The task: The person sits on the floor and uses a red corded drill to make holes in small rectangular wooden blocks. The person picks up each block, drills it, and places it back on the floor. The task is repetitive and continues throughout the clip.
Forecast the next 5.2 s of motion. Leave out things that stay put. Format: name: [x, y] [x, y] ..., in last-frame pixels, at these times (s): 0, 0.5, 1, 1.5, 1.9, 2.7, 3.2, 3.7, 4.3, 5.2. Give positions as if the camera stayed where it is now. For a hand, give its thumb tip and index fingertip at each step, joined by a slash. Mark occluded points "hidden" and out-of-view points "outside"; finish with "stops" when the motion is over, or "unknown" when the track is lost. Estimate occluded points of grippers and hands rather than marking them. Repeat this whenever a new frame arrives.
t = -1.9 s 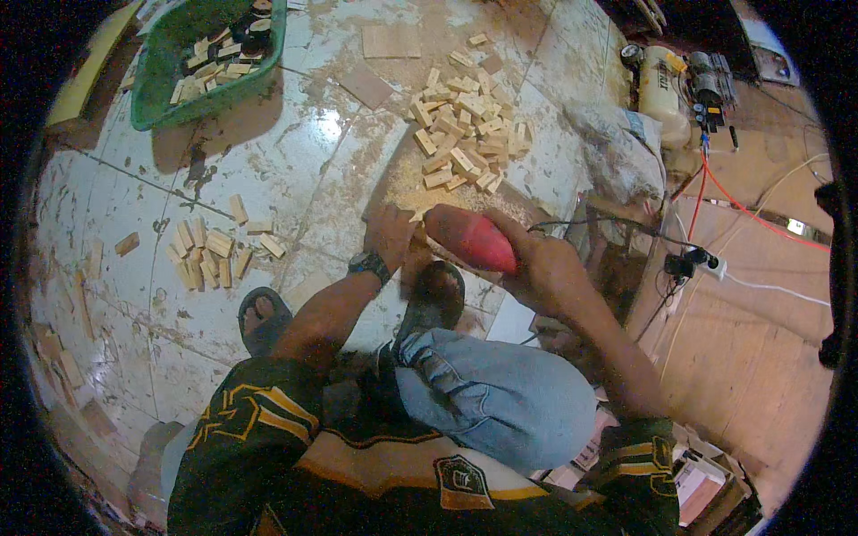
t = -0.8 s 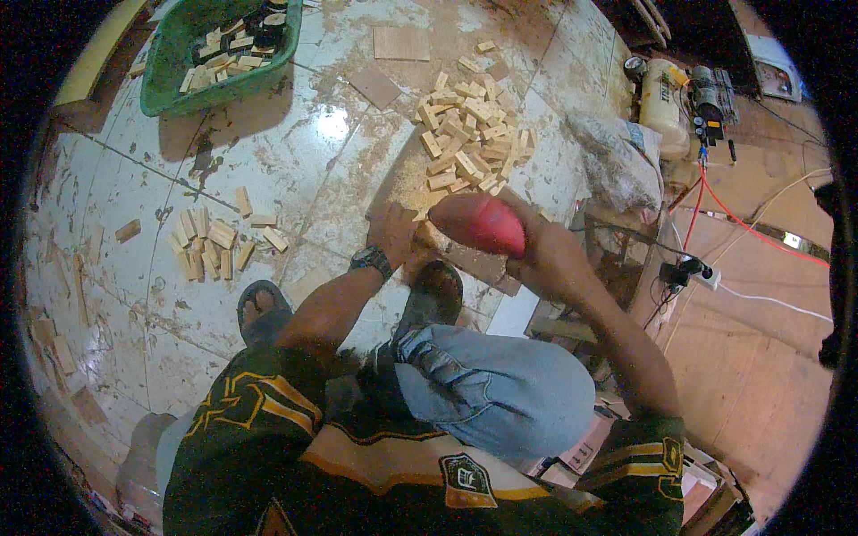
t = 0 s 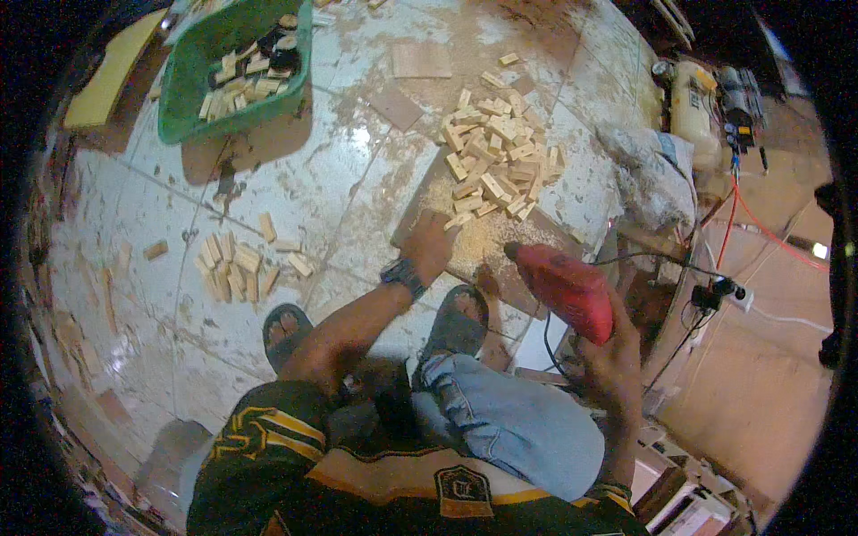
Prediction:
red corded drill: [564, 287] [554, 299] [547, 295] [549, 299] [552, 295] [538, 300] [519, 297] [516, 283] [506, 285] [492, 290]
small wooden block: [460, 220] [467, 204] stops
small wooden block: [267, 228] [267, 228] [291, 244] [295, 265] [338, 259] [438, 247] stops
small wooden block: [287, 247] [291, 257] [294, 267] [297, 275] [346, 262] [454, 235] stops
left hand: [456, 231]/[446, 223] [348, 241]/[346, 206] [304, 261]/[299, 250] [297, 285]/[297, 268] [453, 260]/[456, 227] [424, 258]/[423, 244] [437, 262]/[429, 250] stops
right hand: [579, 341]/[599, 279] [565, 352]/[588, 296] [560, 349]/[580, 299] [560, 351]/[582, 297] [565, 351]/[588, 295] [554, 357]/[572, 292] [543, 350]/[555, 286] [543, 329]/[552, 270] [534, 334]/[541, 269] [525, 336]/[523, 270]

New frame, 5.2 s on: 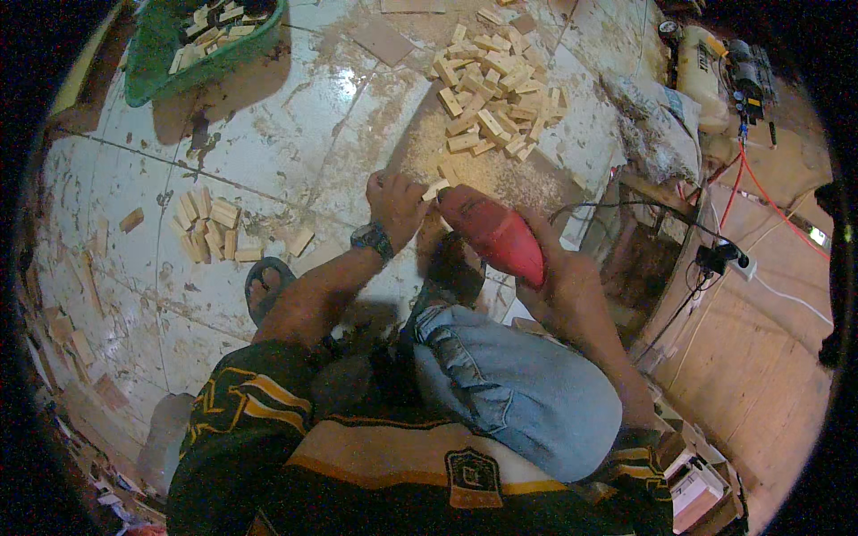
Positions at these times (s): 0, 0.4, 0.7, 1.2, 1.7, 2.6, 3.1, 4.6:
red corded drill: [492, 233] [531, 240] [526, 240] [522, 236] [520, 223] [485, 236] [528, 240] [540, 245]
small wooden block: [436, 189] [438, 189] [434, 192] [434, 200] [436, 199] [434, 206] [433, 209] hidden
small wooden block: [448, 174] [448, 174] [448, 174] [448, 174] [448, 174] hidden hidden [442, 191]
right hand: [528, 286]/[527, 213] [560, 298]/[576, 222] [546, 299]/[562, 234] [549, 296]/[561, 229] [553, 275]/[563, 211] [512, 279]/[515, 206] [538, 308]/[559, 241] [550, 303]/[576, 237]

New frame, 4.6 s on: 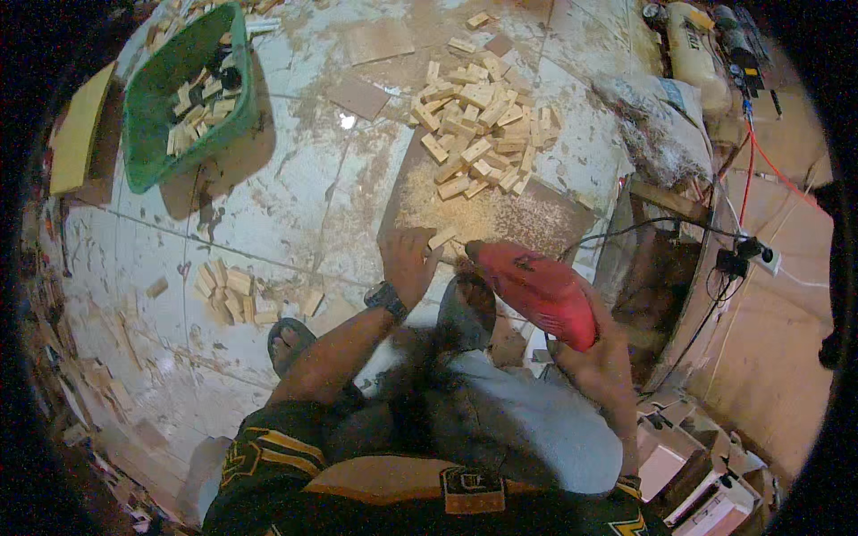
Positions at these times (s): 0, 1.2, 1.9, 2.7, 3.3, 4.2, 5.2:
red corded drill: [538, 288] [513, 278] [498, 269] [533, 285] [530, 285] [524, 275] [502, 266]
right hand: [552, 346]/[575, 274] [548, 336]/[555, 259] [539, 321]/[529, 249] [558, 341]/[576, 269] [551, 343]/[569, 274] [555, 328]/[563, 257] [540, 314]/[539, 242]

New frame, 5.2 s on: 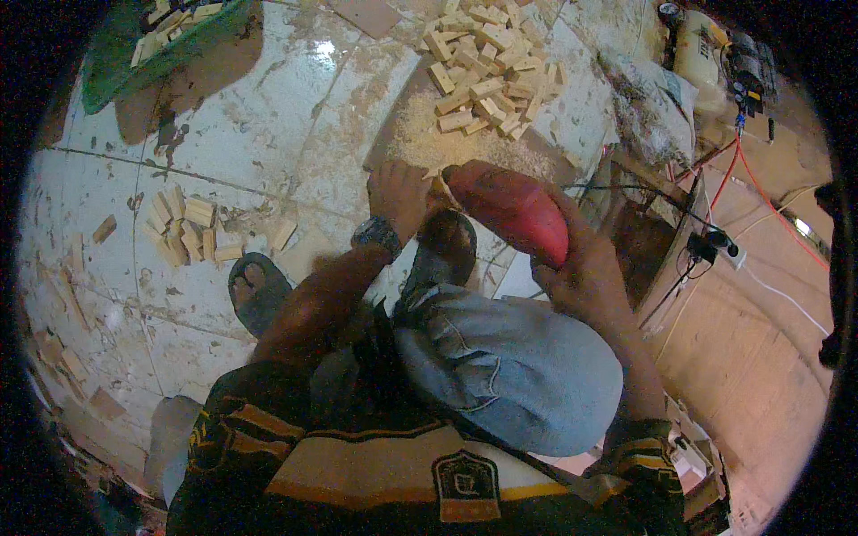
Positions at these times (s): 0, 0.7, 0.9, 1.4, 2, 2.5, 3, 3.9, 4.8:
red corded drill: [509, 209] [563, 236] [564, 244] [547, 250] [550, 249] [557, 249] [537, 232] [537, 231] [523, 221]
small wooden block: [434, 176] [436, 177] [434, 171] [432, 136] [446, 127] [458, 121] stops
small wooden block: [283, 233] [283, 233] [283, 233] [283, 233] [338, 207] [388, 187] [439, 175] stops
left hand: [429, 185]/[422, 175] [432, 184]/[425, 171] [424, 186]/[423, 168] [416, 133]/[429, 147] [287, 241]/[309, 220] [380, 202]/[377, 182] [429, 190]/[427, 170] stops
right hand: [543, 262]/[550, 191] [577, 298]/[602, 235] [571, 299]/[598, 245] [554, 305]/[576, 252] [565, 301]/[581, 248] [567, 303]/[590, 252] [554, 292]/[578, 227] [555, 287]/[579, 225] [544, 274]/[561, 204]

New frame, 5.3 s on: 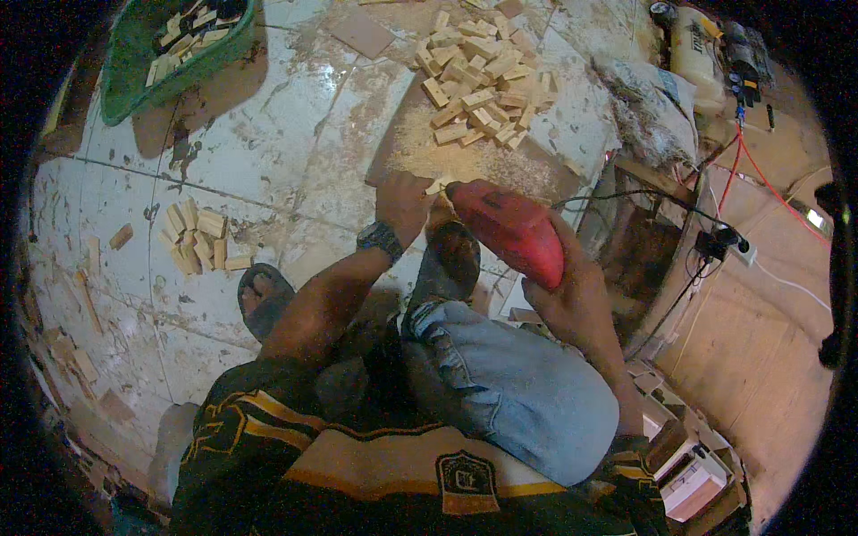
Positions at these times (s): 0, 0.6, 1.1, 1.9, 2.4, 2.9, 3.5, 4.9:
red corded drill: [509, 230] [555, 239] [534, 234] [528, 218] [522, 217] [546, 221] [504, 203] [526, 213]
left hand: [431, 197]/[429, 185] [435, 198]/[430, 185] [437, 192]/[430, 183] [439, 195]/[432, 186] [439, 193]/[433, 184] [448, 203]/[437, 192] [423, 181]/[414, 171] [439, 183]/[434, 178]
right hand: [530, 282]/[548, 211] [572, 300]/[597, 228] [553, 295]/[577, 227] [558, 278]/[573, 206] [550, 269]/[562, 201] [538, 256]/[536, 201] [432, 204]/[409, 172] [503, 226]/[488, 201]

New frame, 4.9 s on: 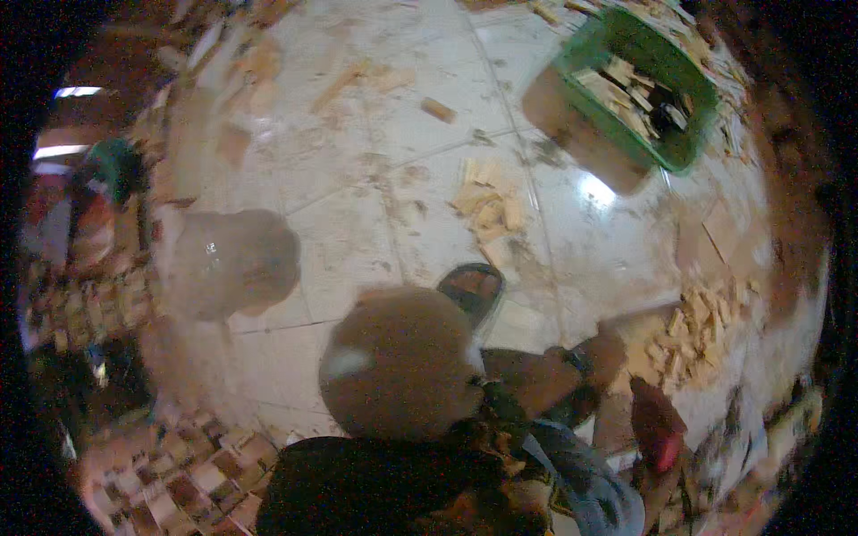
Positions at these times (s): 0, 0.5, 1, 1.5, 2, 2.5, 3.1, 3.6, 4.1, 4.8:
red corded drill: [656, 422] [649, 408] [652, 411] [641, 452] [631, 445] [634, 442] [643, 450] [642, 442] [644, 446] [643, 428]
small wooden block: hidden [619, 350] [623, 353] [642, 346] [660, 337] stops
small wooden block: [498, 200] [498, 200] [498, 200] [498, 200] [498, 200] [498, 200] [506, 210] [632, 347] [621, 342] [618, 343]
small wooden block: [491, 202] [491, 202] [491, 202] [491, 202] [491, 202] [491, 202] [499, 213] [626, 352] [620, 359] [620, 359]
left hand: [619, 351]/[618, 344] [603, 354]/[607, 342] [606, 355]/[609, 345] [632, 352]/[634, 337] [633, 296]/[649, 278] [469, 229]/[476, 175] [488, 212]/[505, 199] [615, 358]/[621, 338] [611, 344]/[622, 328] [603, 347]/[611, 336]
right hand: [641, 417]/[645, 395] [631, 446]/[674, 416] [638, 451]/[677, 415] [615, 489]/[655, 466] [604, 482]/[643, 460] [610, 479]/[639, 457] [632, 469]/[655, 452] [615, 479]/[656, 459] [617, 481]/[658, 464] [623, 468]/[662, 443]

